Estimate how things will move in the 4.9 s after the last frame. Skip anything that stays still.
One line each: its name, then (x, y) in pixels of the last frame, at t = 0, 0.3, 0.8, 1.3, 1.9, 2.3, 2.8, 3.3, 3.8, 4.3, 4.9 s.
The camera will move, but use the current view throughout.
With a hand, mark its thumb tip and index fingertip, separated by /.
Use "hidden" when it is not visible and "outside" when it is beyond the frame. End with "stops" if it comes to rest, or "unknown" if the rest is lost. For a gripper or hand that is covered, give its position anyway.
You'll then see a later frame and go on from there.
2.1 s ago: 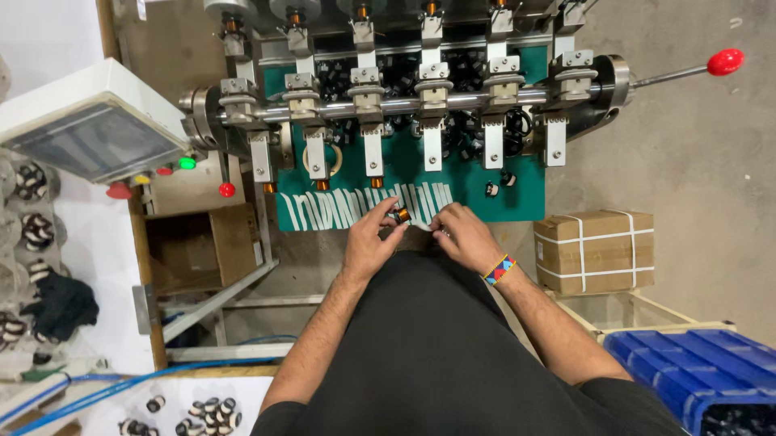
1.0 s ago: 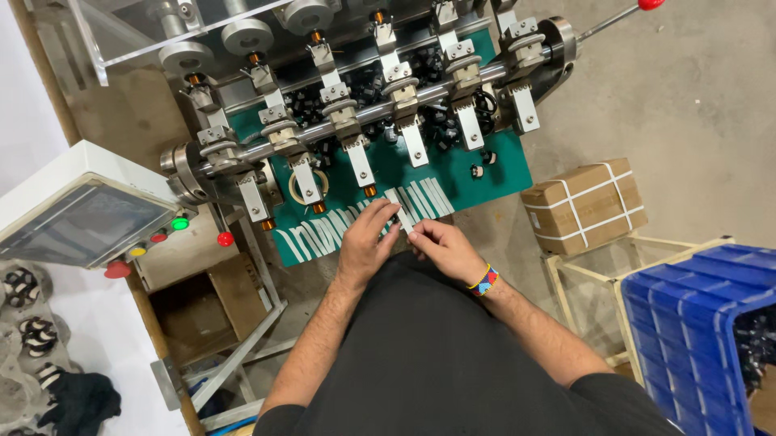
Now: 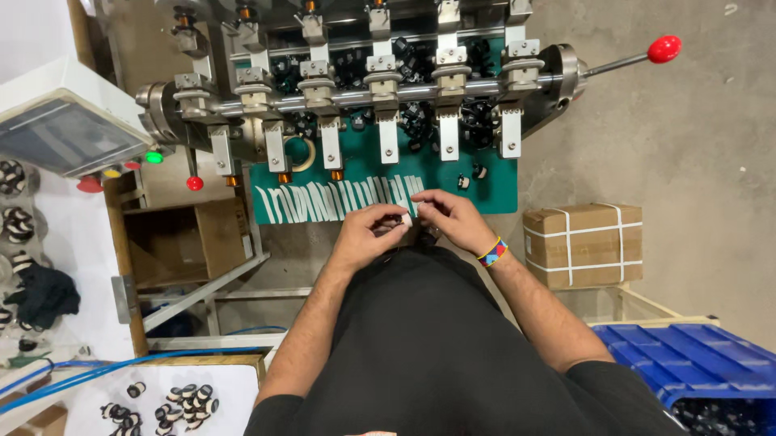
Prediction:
copper-wound black bobbin: (399, 222) (396, 223) (350, 232) (458, 218) (467, 200) stops
copper-wound black bobbin: (336, 176) (336, 176) (336, 176) (336, 176) (336, 176) (339, 186) (320, 226) (342, 227) (362, 207) (359, 226) (352, 228)
white tape strip: hidden hidden hidden hidden hidden hidden (414, 200) (414, 200) (414, 200) (411, 204) (359, 249)
left hand: (402, 230)/(402, 212) (399, 236)/(396, 206) (364, 233)/(368, 227) (337, 180)/(335, 162) (307, 194)/(310, 195) (360, 213)/(360, 211) (323, 237)/(327, 214) (348, 238)/(350, 219) (366, 218)/(361, 201) (364, 237)/(357, 218) (351, 239)/(353, 216)
right hand: (419, 210)/(412, 199) (408, 220)/(407, 217) (357, 244)/(351, 225) (458, 209)/(467, 208) (398, 210)/(400, 199) (343, 180)/(341, 199) (346, 214)/(343, 245) (359, 218)/(361, 218) (391, 226)/(389, 228) (404, 192)/(406, 189) (367, 241)/(380, 214)

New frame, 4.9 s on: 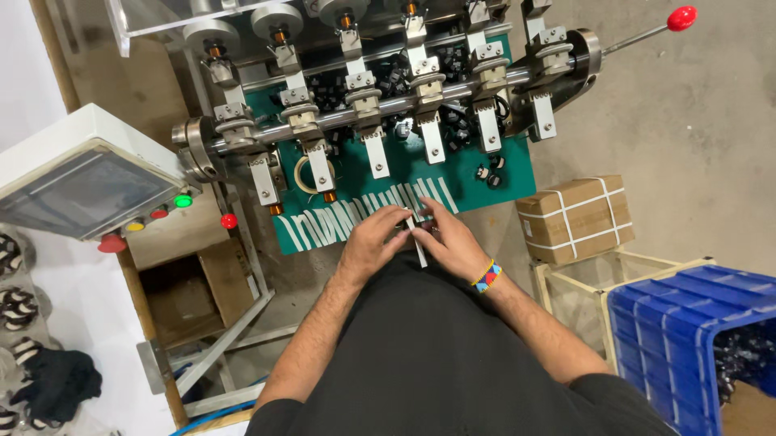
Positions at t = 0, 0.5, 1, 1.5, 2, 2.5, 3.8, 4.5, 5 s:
copper-wound black bobbin: (411, 222) (398, 229) (419, 224) (447, 219) (462, 182) (467, 176) stops
copper-wound black bobbin: (329, 196) (329, 196) (329, 196) (329, 196) (329, 197) (330, 197) (433, 201) (397, 220) (400, 226)
white tape strip: (417, 242) (393, 229) (422, 225) hidden hidden hidden hidden hidden hidden
white tape strip: (446, 194) (446, 194) (446, 194) (446, 194) (446, 194) (446, 194) (446, 194) (446, 194) (413, 249)
left hand: (406, 234)/(407, 211) (385, 229)/(401, 224) (420, 236)/(419, 197) (441, 216)/(439, 217) (318, 179)/(319, 178) (354, 218)/(355, 218) (421, 212)/(413, 193) (400, 230)/(386, 209) (400, 237)/(402, 214)
right hand: (420, 234)/(426, 206) (411, 224)/(411, 219) (425, 216)/(424, 214) (453, 227)/(446, 213) (456, 186)/(458, 176) (333, 190)/(327, 203) (427, 233)/(428, 241) (438, 195)/(440, 190) (410, 227)/(411, 201)

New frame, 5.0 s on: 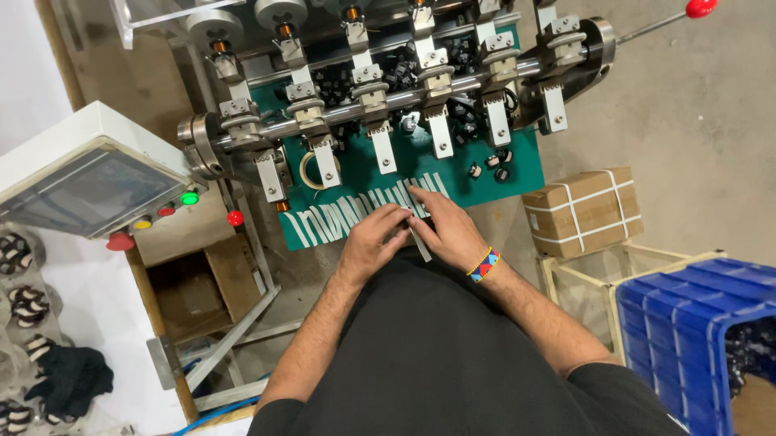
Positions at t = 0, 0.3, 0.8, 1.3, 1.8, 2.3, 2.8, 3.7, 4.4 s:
copper-wound black bobbin: (406, 222) (387, 217) (415, 224) (458, 218) (456, 204) (467, 175) stops
copper-wound black bobbin: (283, 206) (283, 206) (283, 206) (283, 206) (283, 206) (283, 206) (280, 211) (419, 200) (469, 206)
white tape strip: (420, 243) (403, 225) (419, 222) hidden hidden hidden hidden hidden hidden
left hand: (406, 232)/(408, 209) (390, 224)/(392, 205) (416, 233)/(417, 215) (456, 232)/(451, 203) (389, 205)/(370, 200) (254, 213)/(253, 212) (326, 233)/(327, 226) (414, 213)/(408, 190) (450, 222)/(449, 201)
right hand: (416, 222)/(417, 195) (416, 241)/(417, 239) (435, 203)/(427, 188) (459, 212)/(459, 208) (463, 205)/(453, 195) (432, 193)/(435, 183) (291, 197)/(288, 213) (440, 224)/(434, 230) (462, 215)/(464, 222)

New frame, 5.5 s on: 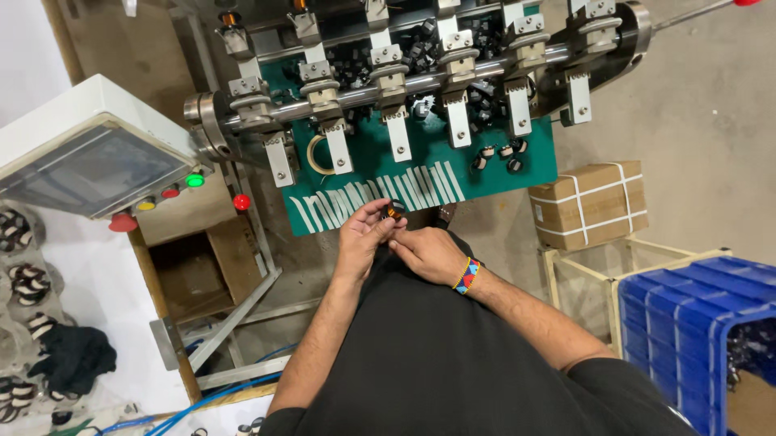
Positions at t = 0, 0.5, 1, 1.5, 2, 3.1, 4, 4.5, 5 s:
copper-wound black bobbin: (393, 212) (374, 217) (424, 193) (448, 196) (393, 206) (452, 208) (483, 197) (489, 167) (489, 167)
white tape strip: (455, 180) (452, 177) (435, 213) (457, 210) (409, 216) (458, 204) (492, 195) hidden hidden
left hand: (389, 221)/(388, 203) (375, 227)/(367, 206) (423, 206)/(416, 183) (443, 214)/(445, 191) (399, 213)/(394, 192) (454, 221)/(459, 194) (473, 193)/(463, 193) (432, 137)/(414, 96) (431, 136)/(430, 103)
right hand: (392, 247)/(397, 248) (446, 166)/(447, 152) (440, 216)/(436, 200) (448, 206)/(453, 166) (425, 234)/(425, 240) (451, 207)/(447, 201) (492, 203)/(490, 190) (490, 199)/(496, 184) (496, 243)/(495, 243)

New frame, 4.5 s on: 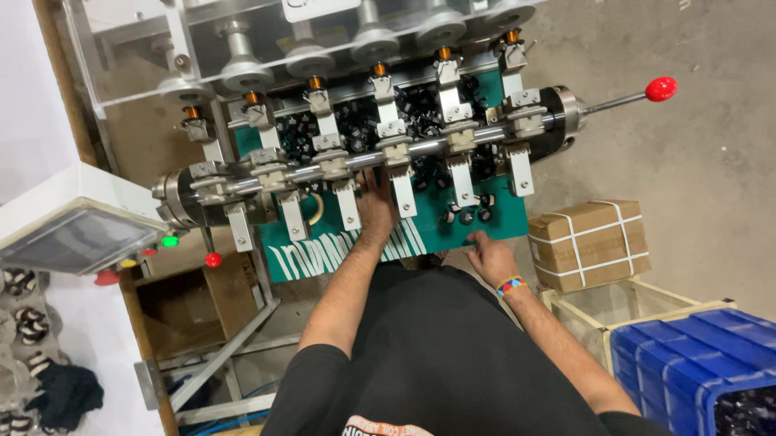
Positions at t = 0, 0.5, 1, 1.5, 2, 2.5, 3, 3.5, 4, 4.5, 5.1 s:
handful of black bobbins: hidden hidden hidden (359, 208) (340, 250) (393, 248) (451, 242) (446, 253) (442, 238) (404, 264) (396, 264)
empty black bobbin: hidden hidden hidden hidden hidden (411, 224) (513, 211) (517, 201) stops
left hand: (404, 191)/(384, 154) (403, 189)/(401, 159) (393, 196)/(390, 189) (374, 195)/(373, 181) (317, 234)/(350, 218) (395, 222)/(409, 230) (460, 241)/(461, 222) (453, 248)/(450, 230) (453, 239)/(451, 217) (407, 237)/(411, 243) (396, 238)/(402, 236)
right hand: (463, 250)/(468, 235) (472, 291)/(472, 290) (467, 294)/(466, 290) (438, 261)/(443, 254) (397, 190)/(400, 172) (413, 231)/(413, 219) (507, 206)/(495, 205) (508, 192)/(487, 196) (456, 233)/(452, 227) (462, 208)/(465, 199) (425, 200)/(423, 195)

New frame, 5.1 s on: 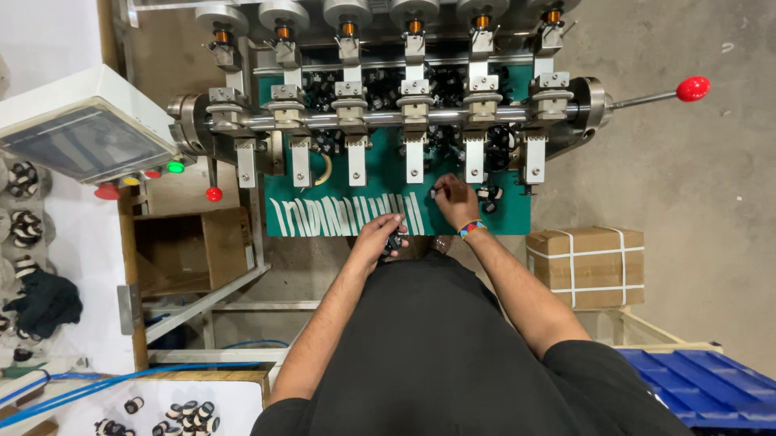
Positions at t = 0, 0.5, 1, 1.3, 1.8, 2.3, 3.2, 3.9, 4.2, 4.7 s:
handful of black bobbins: (394, 242) (414, 223) (417, 240) (413, 231) (409, 238) (406, 242) (382, 243) (366, 227) (354, 236) (343, 236)
empty black bobbin: (435, 193) (435, 227) (453, 231) (474, 197) (472, 189) (478, 191) stops
empty black bobbin: hidden hidden hidden hidden hidden (421, 230) (398, 211) (424, 192) stops
empty black bobbin: hidden hidden hidden hidden hidden hidden hidden (384, 221) (379, 221) (389, 194)
left hand: (398, 216)/(405, 217) (429, 217)/(428, 214) (430, 215)/(436, 219) (416, 206)/(419, 202) (411, 210)/(424, 219) (411, 213)/(422, 214) (387, 214)/(402, 213) (373, 215)/(382, 211) (367, 217)/(376, 206) (349, 230)/(351, 215)
right hand: (435, 184)/(434, 178) (438, 224)/(431, 210) (440, 241)/(449, 228) (461, 201)/(450, 200) (467, 188)/(455, 189) (417, 234)/(413, 216) (408, 217)/(407, 209) (393, 219)/(388, 209) (380, 229)/(383, 213) (389, 192)/(390, 191)

